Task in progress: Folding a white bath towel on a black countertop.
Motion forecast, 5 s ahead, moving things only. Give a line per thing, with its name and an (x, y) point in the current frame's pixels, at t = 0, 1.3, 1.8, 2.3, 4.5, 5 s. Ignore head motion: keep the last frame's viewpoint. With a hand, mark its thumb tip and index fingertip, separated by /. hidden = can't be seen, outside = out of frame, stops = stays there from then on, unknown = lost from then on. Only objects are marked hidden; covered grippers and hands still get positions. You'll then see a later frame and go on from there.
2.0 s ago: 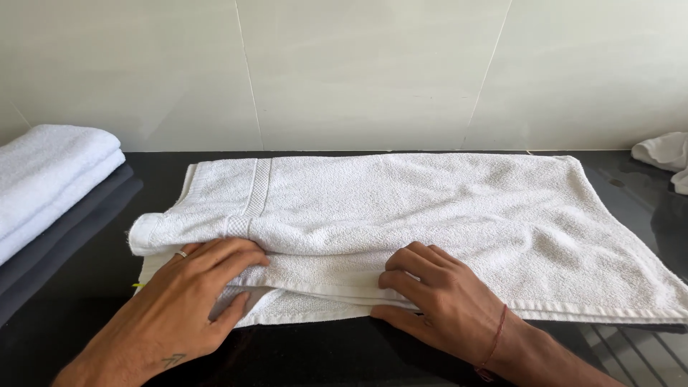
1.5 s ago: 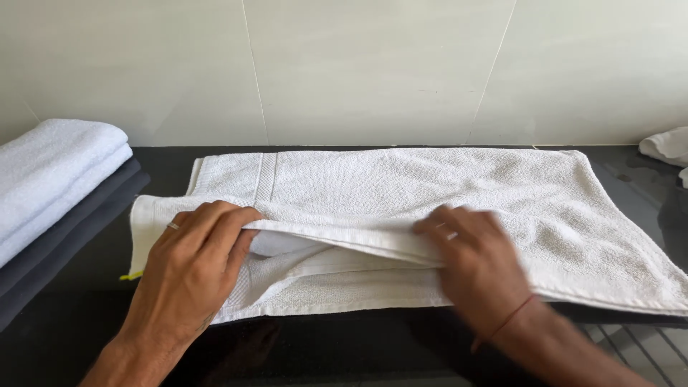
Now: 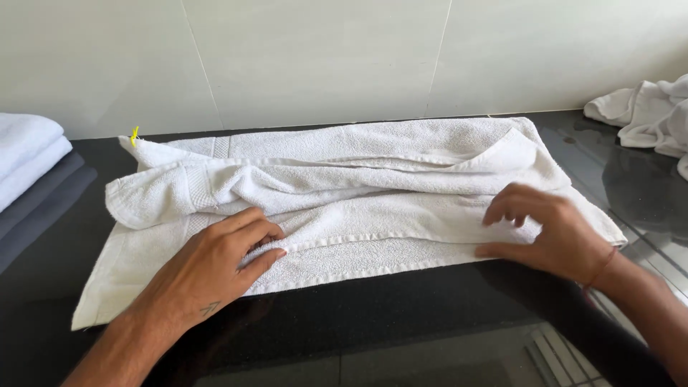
white bath towel with yellow tag: (349, 199) (340, 198) (351, 210) (345, 217) (345, 227) (344, 227)
left hand: (283, 262)/(282, 240) (141, 301)/(166, 283) (104, 310)/(123, 290) (151, 233)/(111, 203) (130, 232)/(100, 191) (56, 296)/(111, 265)
right hand: (480, 242)/(492, 214) (608, 237)/(597, 228) (627, 240)/(611, 240) (521, 180)/(533, 155) unknown

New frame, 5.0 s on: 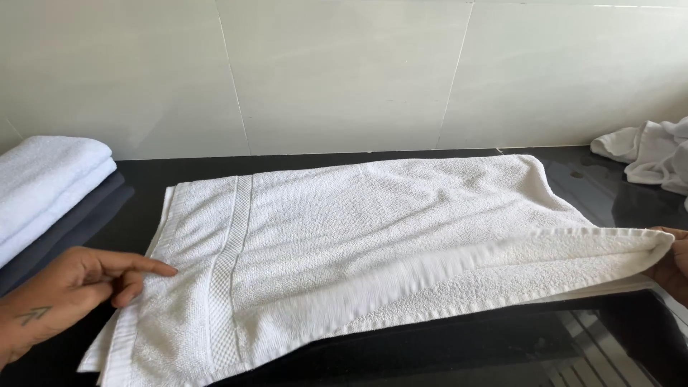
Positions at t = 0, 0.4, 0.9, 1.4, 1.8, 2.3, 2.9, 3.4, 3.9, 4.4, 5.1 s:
white bath towel with yellow tag: (368, 247) (370, 246) (366, 244) (367, 241) (359, 238) (371, 242) (389, 222) (388, 238) (385, 217) (392, 245) (394, 271)
left hand: (106, 302)/(154, 275) (331, 313)/(318, 266) (392, 312)/(386, 280) (404, 295)/(433, 263) (427, 318)/(410, 290) (410, 266)/(424, 228) (209, 161)/(189, 162) (218, 201)/(206, 221) (285, 163)/(248, 108) (316, 280)/(290, 235) (304, 223)/(280, 175)

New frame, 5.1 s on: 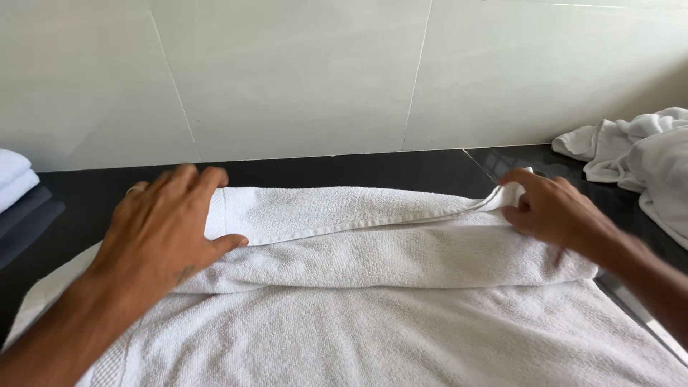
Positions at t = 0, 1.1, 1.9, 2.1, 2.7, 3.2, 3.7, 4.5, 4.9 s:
white bath towel with yellow tag: (344, 296) (330, 267) (327, 272) (325, 270) (323, 285) (319, 253) (316, 253) (312, 271) (314, 270)
left hand: (238, 243)/(212, 188) (269, 231)/(237, 191) (252, 206)/(217, 182) (215, 172)/(178, 131) (247, 270)/(222, 230) (227, 190)/(201, 165) (213, 172)/(192, 163) (253, 233)/(218, 197) (230, 206)/(214, 190)
right hand: (504, 210)/(504, 185) (437, 203)/(448, 185) (447, 195)/(456, 180) (433, 184)/(450, 147) (448, 223)/(460, 195) (424, 182)/(435, 166) (424, 180)/(438, 159) (405, 205)/(409, 178) (414, 191)/(415, 179)

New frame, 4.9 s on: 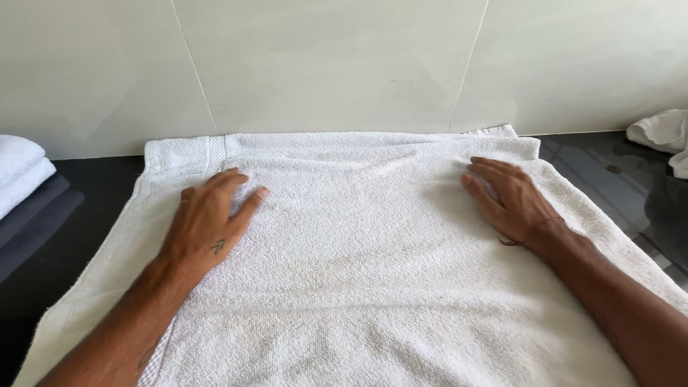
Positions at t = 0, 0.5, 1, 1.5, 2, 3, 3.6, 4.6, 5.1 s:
white bath towel with yellow tag: (355, 269) (362, 275) (359, 283) (366, 291) (366, 291) (361, 281) (369, 253) (361, 269) (363, 274)
left hand: (265, 198)/(246, 180) (397, 349)/(414, 324) outside/(436, 351) (252, 242)/(238, 204) (270, 281)/(254, 224) (224, 256)/(186, 216) (229, 216)/(194, 181) (275, 291)/(231, 234) (269, 285)/(261, 254)
right hand: (468, 182)/(466, 169) (476, 194)/(479, 192) (479, 198)/(481, 195) (481, 198)/(480, 195) (486, 211)/(482, 198) (489, 226)/(492, 192) (471, 195)/(481, 167) (498, 266)/(493, 218) (481, 252)/(484, 236)

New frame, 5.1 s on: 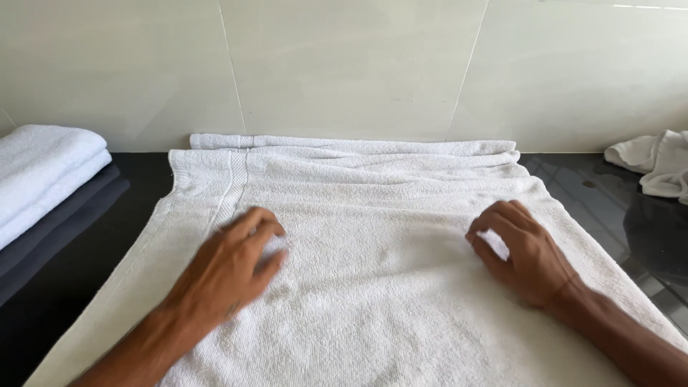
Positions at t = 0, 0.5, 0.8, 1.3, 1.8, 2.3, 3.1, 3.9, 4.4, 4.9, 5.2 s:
white bath towel with yellow tag: (365, 258) (369, 275) (371, 274) (377, 266) (372, 296) (365, 258) (375, 268) (369, 285) stops
left hand: (287, 261)/(280, 238) outside/(322, 346) outside/(307, 376) outside/(184, 365) outside/(167, 385) (187, 204)/(175, 178) (139, 302)/(94, 308) (147, 296)/(105, 314) (148, 304)/(93, 317) (143, 301)/(96, 296) (139, 301)/(100, 291)
right hand: (466, 244)/(470, 231) outside/(426, 375) outside/(448, 382) (611, 367)/(574, 323) outside/(670, 327) (557, 202)/(564, 185) (575, 250)/(618, 244) (586, 244)/(597, 254) (587, 247)/(593, 252) (597, 243)/(607, 244) (599, 241)/(616, 238)

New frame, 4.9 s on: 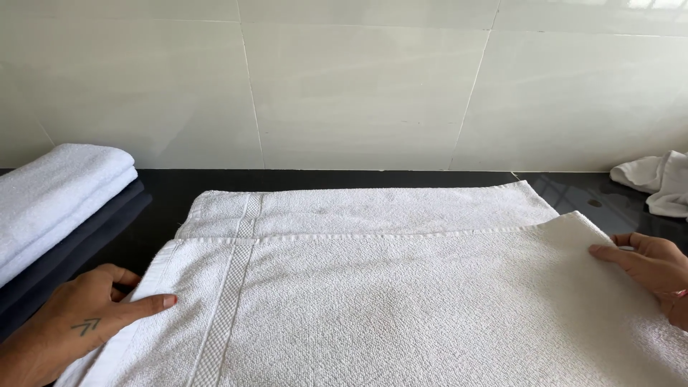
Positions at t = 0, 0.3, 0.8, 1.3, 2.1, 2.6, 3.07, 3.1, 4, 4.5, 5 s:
white bath towel with yellow tag: (382, 290) (381, 290) (371, 288) (378, 263) (381, 260) (380, 264) (389, 275) (389, 274) (378, 264) (377, 250) (369, 247)
left hand: (174, 300)/(130, 296) (170, 299)/(135, 291) (127, 243)/(128, 238) (196, 211)/(163, 185) (141, 308)/(118, 318) (115, 344)/(90, 352) (156, 385)/outside (156, 382)/outside (199, 235)/(189, 227) (192, 234)/(163, 220) (199, 244)/(183, 217)
right hand: (592, 250)/(602, 252) (593, 249)/(609, 246) (611, 232)/(598, 215) (547, 202)/(549, 190) (596, 261)/(622, 264) (609, 260)/(629, 264) (606, 251)/(629, 250) (598, 251)/(621, 248) (243, 243)/(248, 244) (221, 202)/(230, 205) (195, 200)/(208, 208)

